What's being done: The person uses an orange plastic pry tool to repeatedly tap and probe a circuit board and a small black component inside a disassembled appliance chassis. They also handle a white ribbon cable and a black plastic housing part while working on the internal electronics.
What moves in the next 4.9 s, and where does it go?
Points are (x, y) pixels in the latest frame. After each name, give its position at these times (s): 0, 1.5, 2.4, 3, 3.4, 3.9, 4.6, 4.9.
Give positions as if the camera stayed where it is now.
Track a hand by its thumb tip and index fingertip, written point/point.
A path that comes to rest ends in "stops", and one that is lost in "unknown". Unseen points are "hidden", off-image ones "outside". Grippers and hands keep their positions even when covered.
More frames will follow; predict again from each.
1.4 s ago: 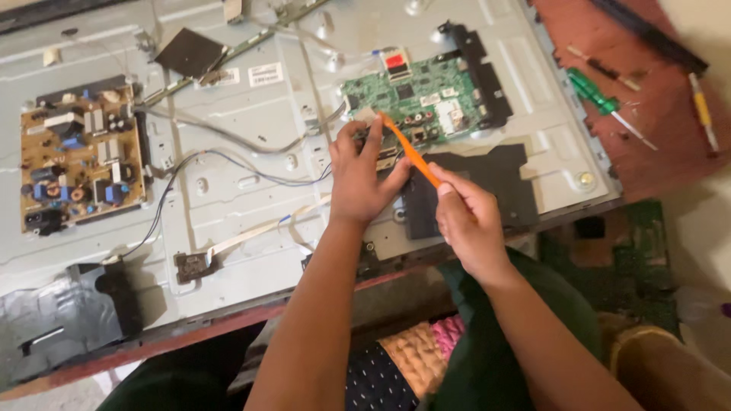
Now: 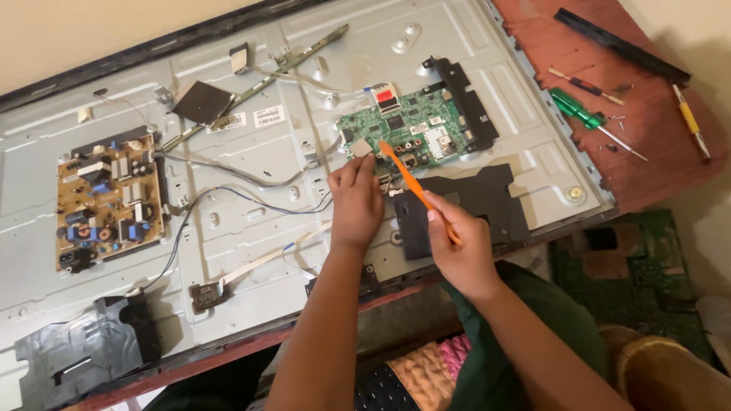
orange toothbrush: (418, 191) (400, 187) (430, 179) (427, 179) (397, 187) (425, 182) (401, 191) (422, 184)
left hand: (375, 181)/(373, 155) (389, 186)/(370, 156) (387, 183)/(372, 158) stops
right hand: (428, 213)/(423, 194) (416, 218)/(407, 201) (437, 207)/(435, 190) (431, 211)/(430, 193) (409, 223)/(405, 202) (428, 212)/(429, 190) (413, 221)/(408, 199) (426, 211)/(426, 191)

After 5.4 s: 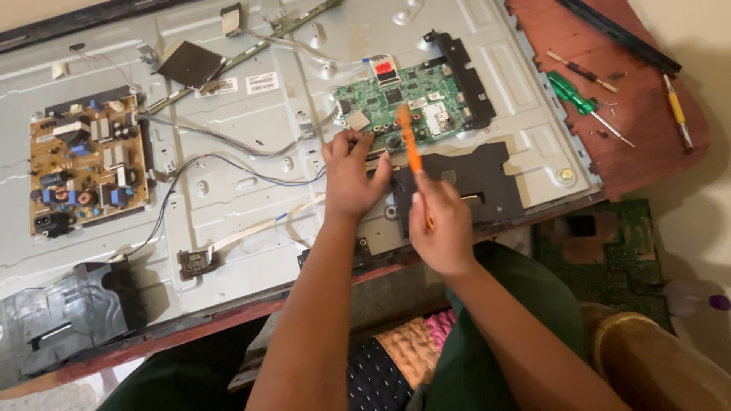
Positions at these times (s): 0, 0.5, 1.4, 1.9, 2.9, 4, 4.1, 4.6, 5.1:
orange toothbrush: (415, 161) (412, 166) (447, 155) (451, 166) (444, 175) (442, 180) (447, 179) (445, 181) (447, 151)
small black module on a white ribbon cable: (196, 263) (196, 263) (196, 263) (196, 263) (196, 263) (196, 263) (196, 263) (196, 263) (189, 239)
left hand: (386, 159)/(372, 137) (383, 158)/(370, 135) (382, 159)/(369, 135) (379, 159)/(371, 136) (379, 161)/(372, 157) (380, 156)/(374, 151) (379, 157)/(374, 154) (369, 156)/(368, 155) (231, 266)/(226, 223)
right hand: (419, 196)/(418, 171) (421, 195)/(418, 172) (446, 176)/(450, 155) (463, 200)/(466, 178) (456, 213)/(453, 188) (458, 211)/(452, 188) (461, 201)/(457, 179) (461, 205)/(457, 184) (445, 171)/(448, 153)

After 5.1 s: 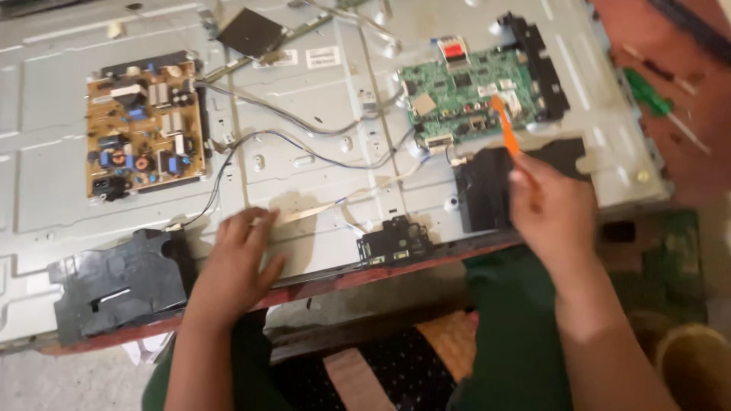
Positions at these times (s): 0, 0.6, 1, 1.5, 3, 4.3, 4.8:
orange toothbrush: (514, 150) (476, 151) (480, 145) (487, 147) (486, 148) (463, 153) (464, 152)
small black module on a white ribbon cable: (240, 221) (234, 196) (231, 183) (234, 185) (246, 184) (260, 189) (262, 184)
left hand: (280, 253)/(278, 209) (249, 213)/(227, 172) (243, 201)/(217, 156) (250, 198)/(229, 163) (247, 191)/(246, 185) (254, 194)/(252, 192) (263, 188)/(256, 189)
right hand: (512, 170)/(513, 152) (484, 173)/(484, 158) (487, 167)/(483, 152) (491, 169)/(488, 158) (496, 178)/(496, 156) (476, 184)/(473, 159) (478, 180)/(475, 156)

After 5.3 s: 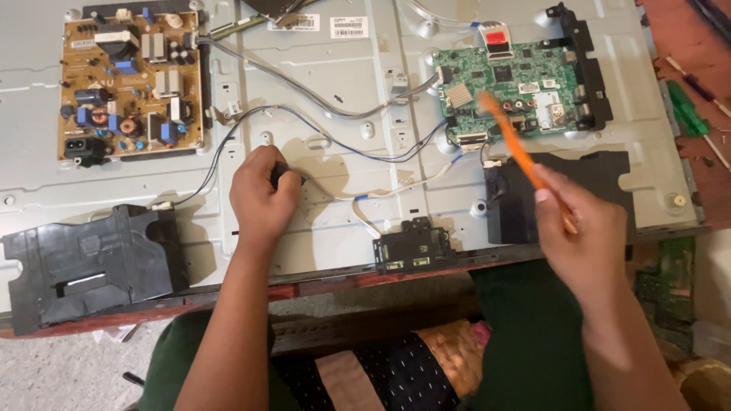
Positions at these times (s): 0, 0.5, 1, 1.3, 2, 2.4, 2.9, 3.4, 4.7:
orange toothbrush: (524, 160) (532, 154) (509, 161) (504, 165) (491, 166) (522, 151) (624, 131) (559, 149) (531, 157)
small black module on a white ribbon cable: (282, 174) (290, 171) (292, 173) (292, 176) (286, 176) (290, 175) (296, 171) (295, 168) (298, 163)
left hand: (287, 175)/(279, 176) (291, 174)/(283, 173) (294, 177)/(286, 171) (297, 179)/(288, 177) (295, 177)/(286, 176) (296, 177)/(288, 175) (292, 178)/(292, 167) (299, 172)/(289, 166) (300, 171)/(292, 161)
right hand: (543, 193)/(542, 165) (556, 196)/(549, 168) (519, 203)/(519, 174) (508, 208)/(510, 179) (501, 209)/(502, 180) (535, 188)/(531, 162) (609, 165)/(615, 137) (557, 187)/(560, 160) (534, 200)/(542, 174)

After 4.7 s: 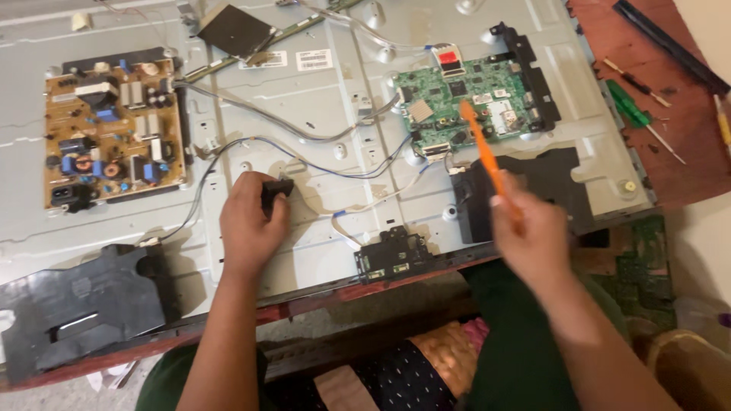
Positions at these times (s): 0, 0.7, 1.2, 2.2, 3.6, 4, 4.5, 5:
orange toothbrush: (490, 162) (494, 162) (502, 164) (491, 157) (478, 173) (475, 169) (511, 168) (504, 162)
small black module on a white ribbon cable: (276, 190) (277, 191) (277, 192) (278, 200) (277, 199) (276, 204) stops
left hand: (279, 197)/(270, 188) (280, 199)/(271, 189) (279, 201)/(272, 193) (278, 208)/(272, 197) (273, 204)/(269, 197) (273, 210)/(271, 205) stops
right hand: (498, 201)/(502, 176) (495, 200)/(499, 178) (502, 198)/(507, 175) (494, 190)/(499, 167) (484, 210)/(487, 182) (484, 209)/(487, 182) (512, 198)/(519, 172) (513, 200)/(514, 178)

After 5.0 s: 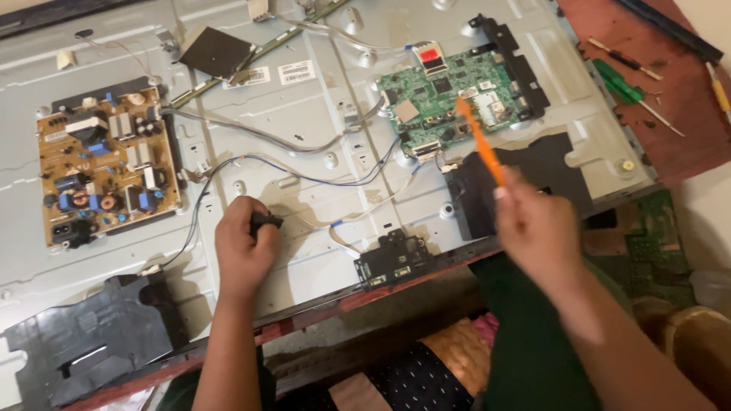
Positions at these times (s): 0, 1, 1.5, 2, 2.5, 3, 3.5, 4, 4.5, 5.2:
orange toothbrush: (489, 156) (464, 159) (463, 160) (464, 172) (463, 169) (470, 165) (464, 166) (448, 177) (464, 163) (466, 164)
small black module on a white ribbon cable: (265, 221) (268, 205) (271, 206) (272, 211) (278, 211) (279, 210) (279, 210) (282, 211) (282, 211) (276, 213)
left hand: (264, 228)/(262, 218) (271, 213)/(261, 206) (274, 211)/(262, 204) (273, 217)/(266, 203) (278, 220)/(274, 205) (278, 219)/(274, 204) (276, 220)/(275, 207) stops
right hand: (501, 193)/(500, 171) (485, 194)/(483, 168) (475, 191)/(475, 165) (478, 206)/(478, 179) (479, 204)/(480, 177) (492, 202)/(489, 176) (481, 207)/(479, 178) (472, 217)/(469, 186) (483, 203)/(480, 175) (484, 207)/(483, 176)

